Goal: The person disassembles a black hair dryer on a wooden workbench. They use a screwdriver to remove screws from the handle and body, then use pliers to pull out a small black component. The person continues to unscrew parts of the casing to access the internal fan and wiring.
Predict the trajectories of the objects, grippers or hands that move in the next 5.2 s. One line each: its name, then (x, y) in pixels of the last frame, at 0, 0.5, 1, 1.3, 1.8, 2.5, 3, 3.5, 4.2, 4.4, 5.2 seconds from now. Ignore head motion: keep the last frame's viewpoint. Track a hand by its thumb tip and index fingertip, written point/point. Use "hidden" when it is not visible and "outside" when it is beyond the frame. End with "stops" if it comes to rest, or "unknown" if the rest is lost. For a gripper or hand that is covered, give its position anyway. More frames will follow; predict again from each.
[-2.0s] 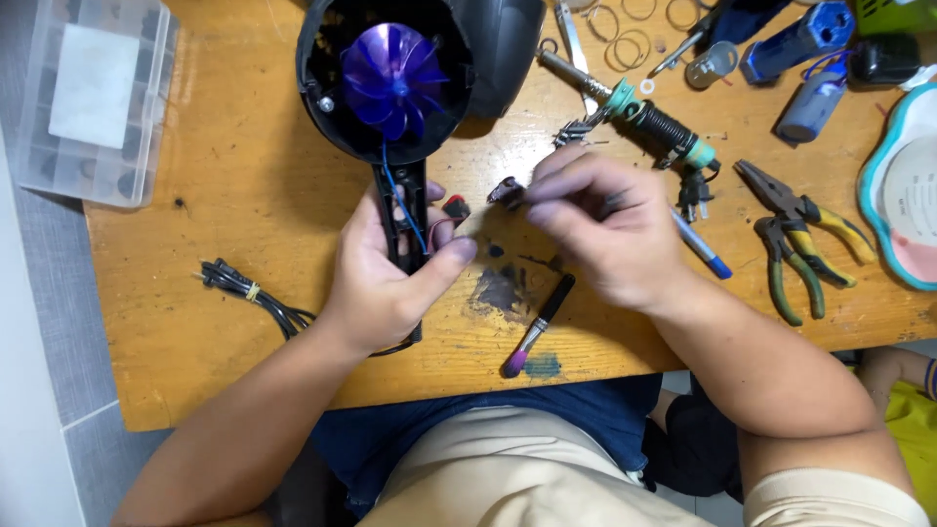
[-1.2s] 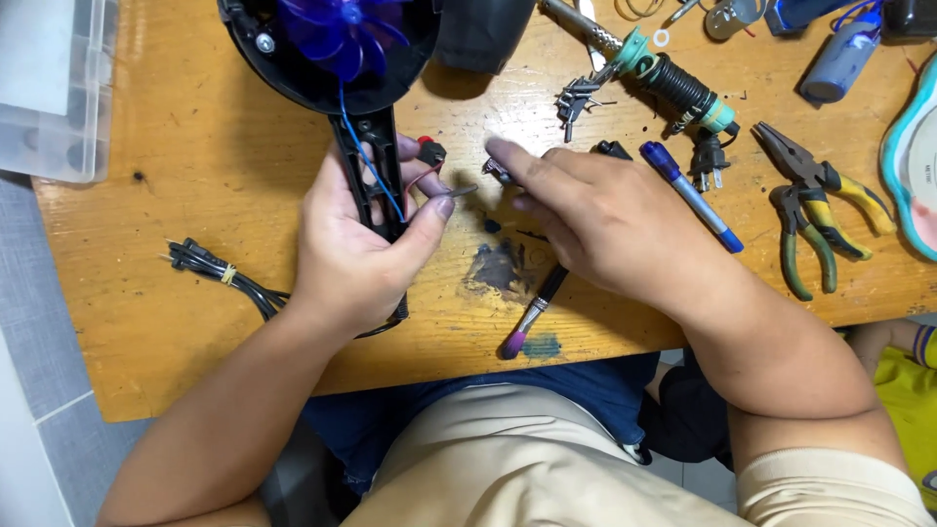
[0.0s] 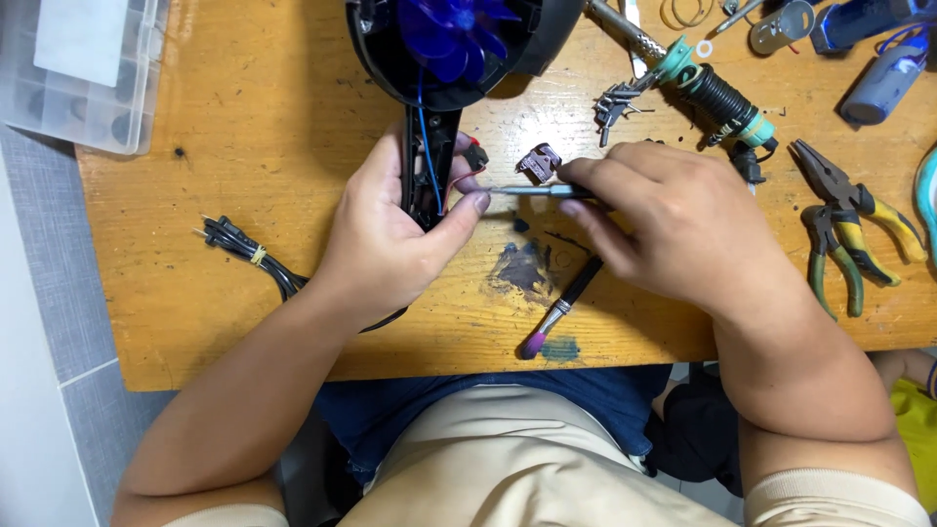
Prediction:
black hair dryer with purple fan: (442, 56) (450, 49) (488, 50) (498, 45) (507, 40) (440, 1) outside stops
gray precision screwdriver: (571, 190) (593, 154) (594, 213) (553, 215) (556, 207) (614, 135) stops
left hand: (478, 207)/(463, 144) (399, 146)/(467, 146) (444, 174)/(473, 212) (456, 183)/(471, 228) (466, 188)/(470, 231) (468, 174)/(463, 182) (472, 179)/(467, 160) (473, 179)/(468, 158) (474, 174)/(472, 152) stops
right hand: (576, 195)/(571, 164) (620, 180)/(609, 133) (617, 254)/(636, 264) (563, 275)/(590, 257) (567, 254)/(587, 241) (642, 137)/(610, 174) (630, 134)/(604, 154) (634, 134)/(613, 129) (632, 135)/(603, 138) (640, 129)/(608, 150) (638, 136)/(621, 127)

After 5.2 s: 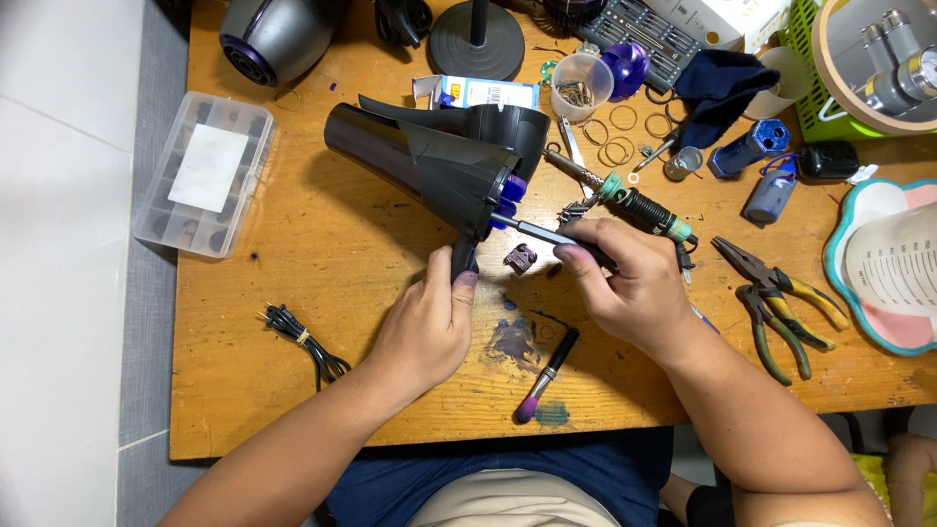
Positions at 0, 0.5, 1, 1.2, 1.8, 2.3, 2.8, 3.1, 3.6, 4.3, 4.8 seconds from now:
gray precision screwdriver: (556, 239) (558, 240) (558, 239) (558, 239) (557, 240) (559, 241) (556, 244) (558, 243) (559, 246) (599, 234) (577, 236)
left hand: (466, 277)/(464, 264) (469, 278)/(464, 262) (468, 278)/(464, 262) (467, 277)/(464, 261) (469, 277)/(463, 260) (467, 279)/(462, 261) (469, 279)/(462, 259) (467, 279)/(461, 259) (467, 280)/(460, 260) (417, 246)/(459, 254) (440, 265)/(466, 276)
right hand: (567, 239)/(557, 235) (571, 239)/(561, 237) (566, 239)/(561, 230) (570, 236)/(558, 231) (567, 239)/(558, 236) (567, 239)/(561, 233) (565, 240)/(553, 249) (563, 242)/(556, 245) (559, 243)/(558, 238) (614, 262)/(616, 245) (591, 263)/(591, 243)

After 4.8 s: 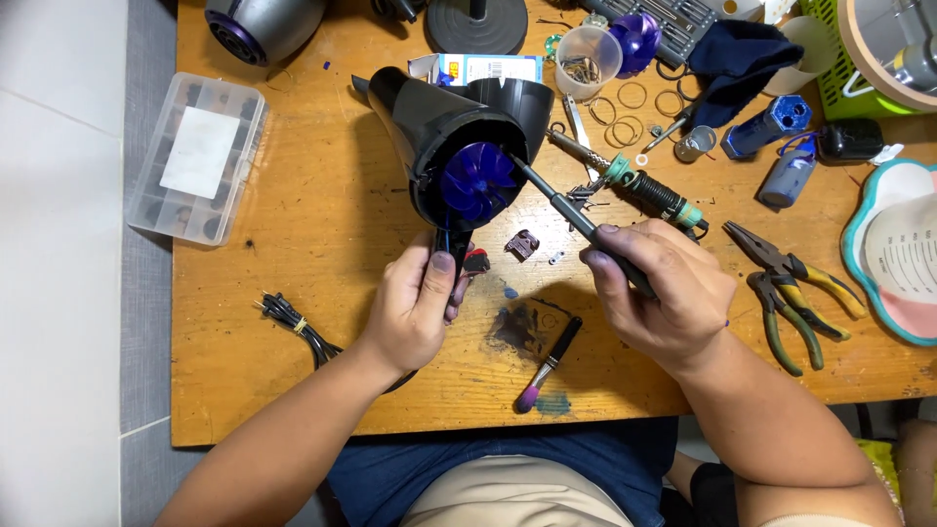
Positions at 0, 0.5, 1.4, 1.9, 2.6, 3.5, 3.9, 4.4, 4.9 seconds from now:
black hair dryer with purple fan: (454, 161) (457, 158) (462, 160) (454, 160) (451, 187) stops
left hand: (442, 254)/(469, 265) (457, 262)/(467, 280) (451, 259)/(464, 288) (456, 264)/(468, 275) (487, 293)/(486, 275) (473, 269)/(474, 297) (474, 268)/(475, 296) (477, 273)/(482, 289) (477, 274)/(483, 292)
right hand: (598, 253)/(598, 232) (602, 251)/(598, 228) (600, 250)/(598, 228) (616, 216)/(596, 238) (603, 214)/(592, 232) (589, 213)/(574, 205) (587, 215)/(580, 205) stops

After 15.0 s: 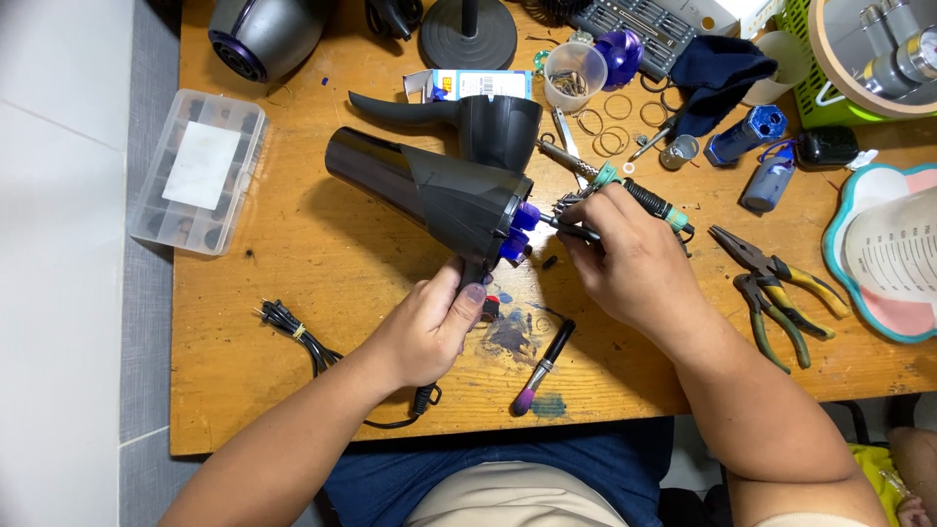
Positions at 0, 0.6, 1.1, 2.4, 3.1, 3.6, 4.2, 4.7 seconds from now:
gray precision screwdriver: (577, 231) (576, 233) (580, 236) (579, 241) (580, 242) (574, 248) (568, 240) (598, 264)
left hand: (473, 285)/(482, 295) (476, 285)/(487, 291) (480, 287)/(493, 282) (483, 284)/(492, 290) (482, 295)/(488, 298) (478, 288)/(484, 301) (423, 245)/(456, 308) (443, 273)/(465, 311)

